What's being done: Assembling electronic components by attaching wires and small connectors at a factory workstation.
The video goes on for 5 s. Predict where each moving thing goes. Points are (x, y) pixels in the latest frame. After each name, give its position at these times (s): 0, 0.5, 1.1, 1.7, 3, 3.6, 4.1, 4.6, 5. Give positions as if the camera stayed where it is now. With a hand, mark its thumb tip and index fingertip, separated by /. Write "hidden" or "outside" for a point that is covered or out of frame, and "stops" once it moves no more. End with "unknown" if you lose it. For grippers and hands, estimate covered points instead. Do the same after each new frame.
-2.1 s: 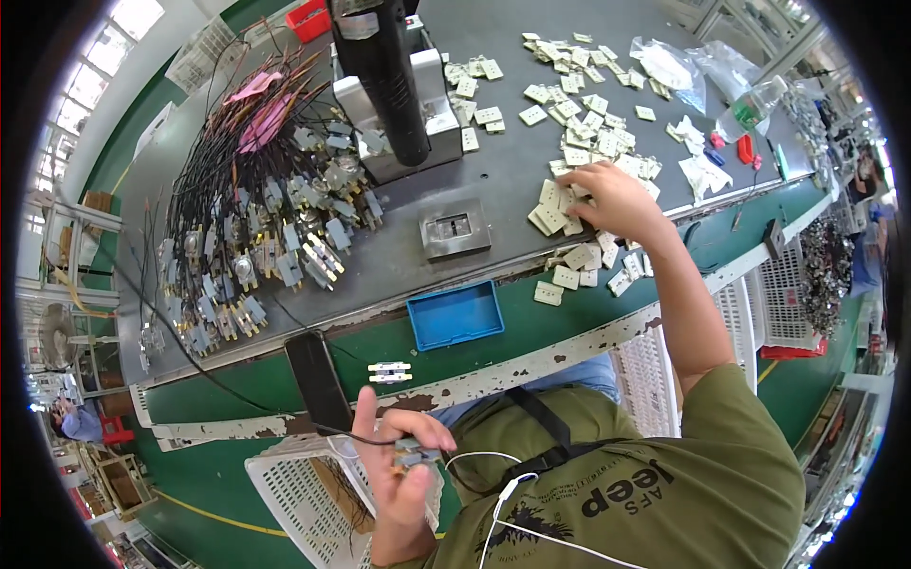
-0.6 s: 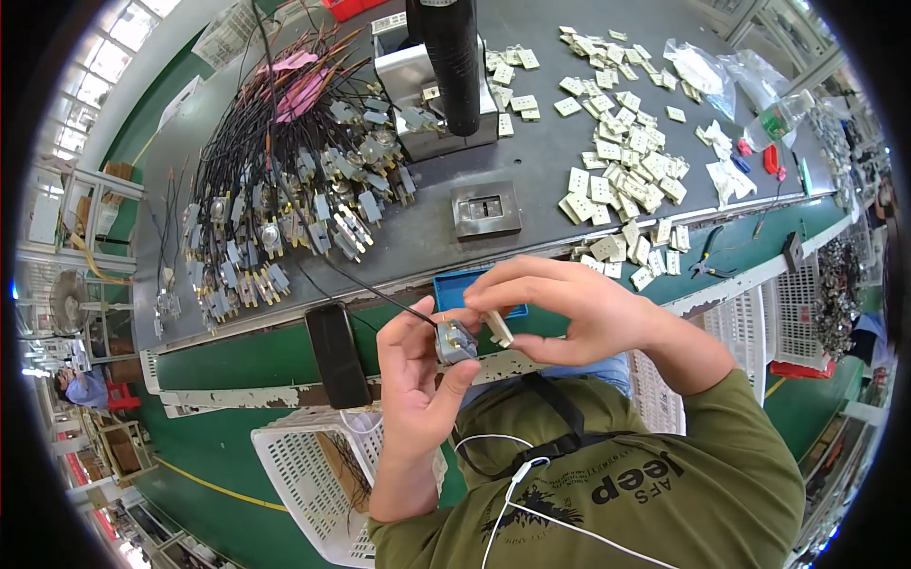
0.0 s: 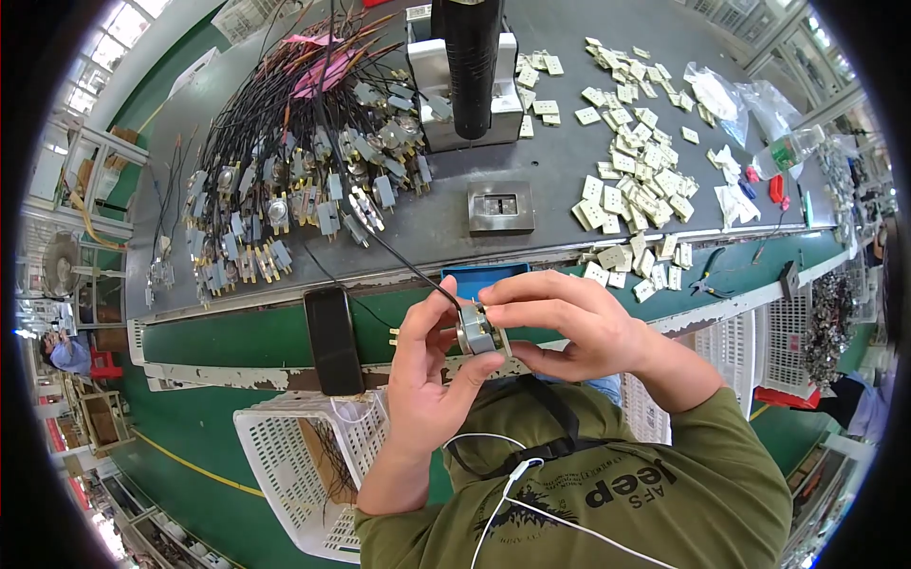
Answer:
grey metal thermostat with black wire: (475, 330) (475, 327) (472, 327) (471, 329) (379, 369) (442, 368) (469, 361) (470, 371) (425, 379)
small cream plastic plate: (504, 340) (503, 335) (498, 337) (498, 338) (369, 374) (451, 379) (480, 367) (481, 377) hidden
left hand: (500, 362)/(447, 287) (501, 360)/(448, 285) (498, 358)/(446, 285) (498, 361)/(448, 286) (348, 385)/(383, 326) (441, 394)/(420, 363) (480, 374)/(458, 352) (477, 371)/(457, 358) (416, 410)/(390, 375)
right hand: (518, 344)/(495, 314) (516, 339)/(492, 308) (516, 341)/(487, 315) (512, 344)/(485, 314) (494, 347)/(461, 327) (467, 379)/(434, 321) (470, 393)/(452, 333) (487, 385)/(462, 333) (482, 392)/(445, 335)

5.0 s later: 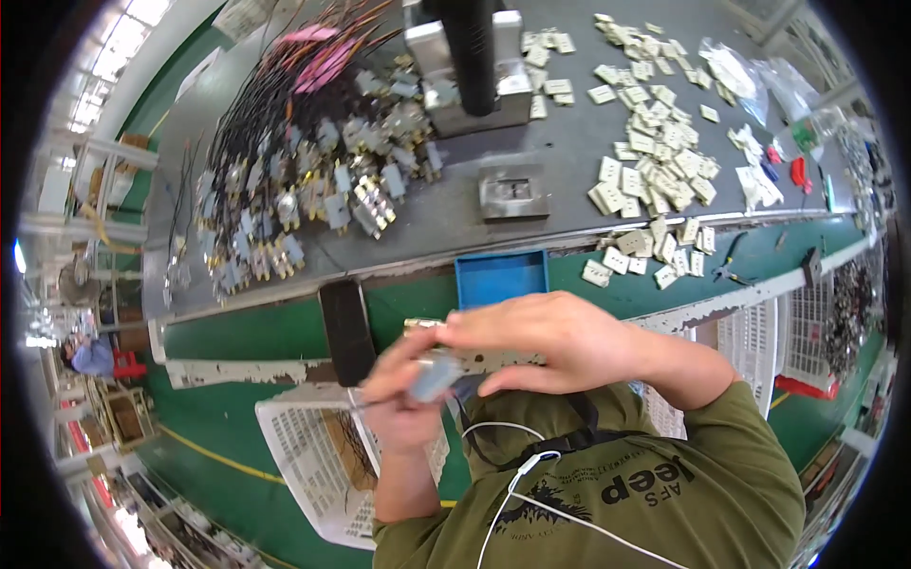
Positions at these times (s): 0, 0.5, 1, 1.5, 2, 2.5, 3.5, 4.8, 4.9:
grey metal thermostat with black wire: (434, 376) (318, 438) hidden hidden hidden hidden hidden hidden hidden
grey metal thermostat with black wire: (423, 326) (423, 326) (423, 326) (534, 373) (493, 341) (455, 310) (442, 322) (502, 315) (502, 314)
small cream plastic plate: hidden hidden hidden hidden hidden hidden (551, 267) (514, 325) (514, 325)
left hand: (426, 407)/(399, 372) (307, 445)/(310, 434) (365, 327)/(347, 310) (362, 332)/(364, 293) (404, 281)/(396, 227) (474, 322)/(463, 281) (475, 337)/(398, 258) (515, 351)/(473, 292) (516, 351)/(474, 291)
right hand: (493, 389)/(452, 333) (553, 289)/(534, 262) (547, 295)/(524, 270) (513, 398)/(473, 357) (546, 321)/(510, 261) (615, 212)/(612, 176) (569, 301)/(542, 237) (523, 336)/(500, 297) (523, 336)/(501, 298)

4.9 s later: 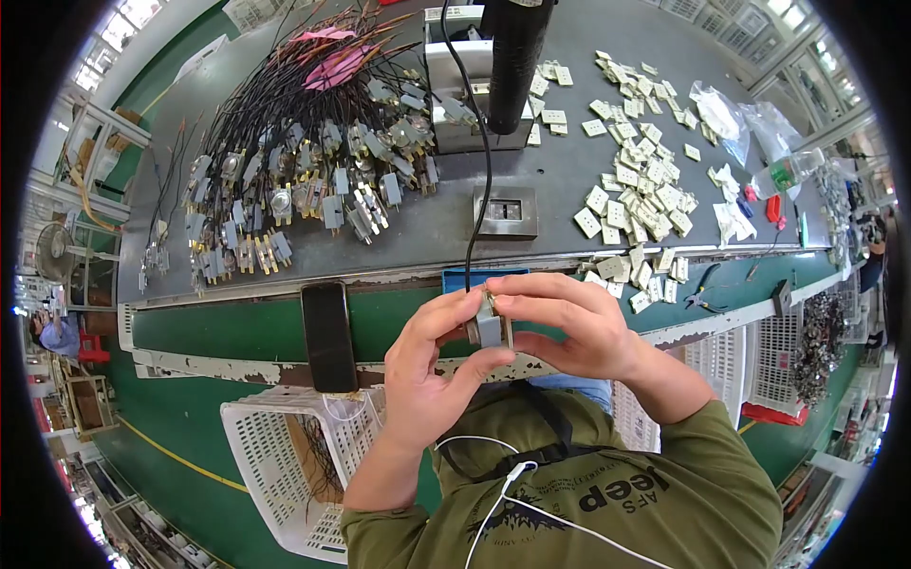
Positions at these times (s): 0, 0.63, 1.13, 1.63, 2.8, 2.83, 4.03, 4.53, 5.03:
grey metal thermostat with black wire: (487, 327) (468, 323) (394, 343) (224, 407) hidden hidden hidden hidden hidden
small cream plastic plate: (508, 331) (476, 332) (379, 346) hidden hidden hidden hidden hidden hidden
grey metal thermostat with black wire: hidden hidden hidden hidden (322, 212) (323, 214) (464, 326) (473, 323) (481, 325)
small cream plastic plate: hidden hidden hidden hidden (562, 233) (561, 237) (540, 305) (501, 318) (503, 328)
left hand: (507, 358)/(474, 297) (500, 347)/(470, 285) (368, 355)/(376, 315) (231, 420)/(210, 391) (338, 216)/(322, 214) (333, 216)/(319, 217) (465, 349)/(442, 299) (490, 356)/(452, 297) (497, 356)/(460, 296)
right hand: (514, 344)/(500, 304) (508, 336)/(477, 311) (507, 339)/(484, 313) (646, 190)/(645, 161) (581, 248)/(581, 232) (582, 251)/(581, 238) (536, 340)/(526, 276) (510, 344)/(489, 294) (514, 343)/(488, 301)

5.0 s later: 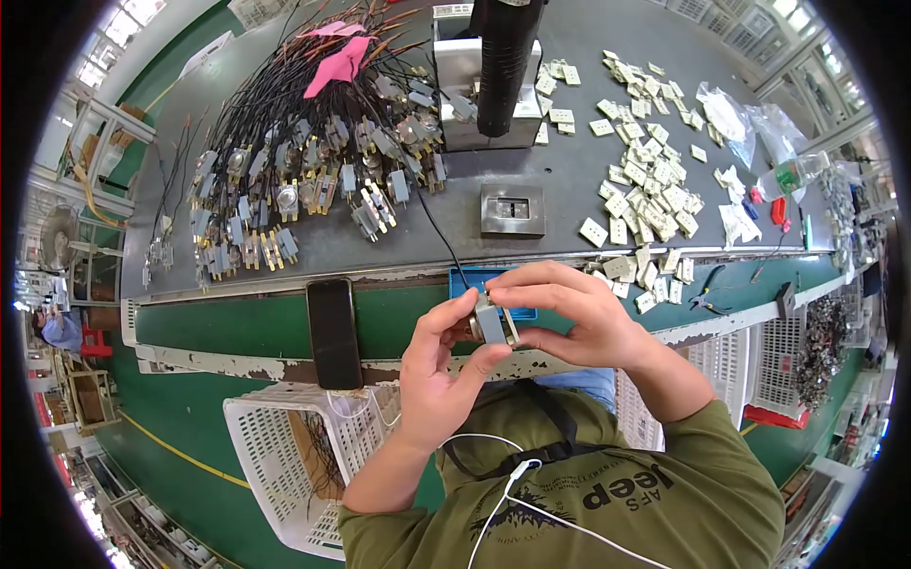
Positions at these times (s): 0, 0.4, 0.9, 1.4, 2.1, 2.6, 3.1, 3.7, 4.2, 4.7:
grey metal thermostat with black wire: (488, 323) (487, 325) (441, 328) (475, 361) (599, 333) (610, 310) (619, 303) stops
small cream plastic plate: (511, 326) (506, 332) (445, 311) (481, 361) hidden hidden hidden hidden hidden hidden
pink paper slip: (337, 65) (340, 68) (399, 48) (366, 56) (266, 201) (294, 254) (295, 261) stops
left hand: (504, 354)/(468, 293) (504, 355)/(471, 296) (475, 334)/(446, 293) (483, 378)/(473, 328) (241, 275)/(259, 217) (283, 272)/(232, 226) (297, 275)/(226, 230) (297, 282)/(218, 236) stops
right hand: (521, 341)/(497, 298) (517, 343)/(495, 302) (483, 346)/(451, 318) (469, 344)/(444, 317) (582, 346)/(559, 333) (596, 323)/(579, 308) (605, 317)/(588, 299) (610, 312)/(593, 295) stops

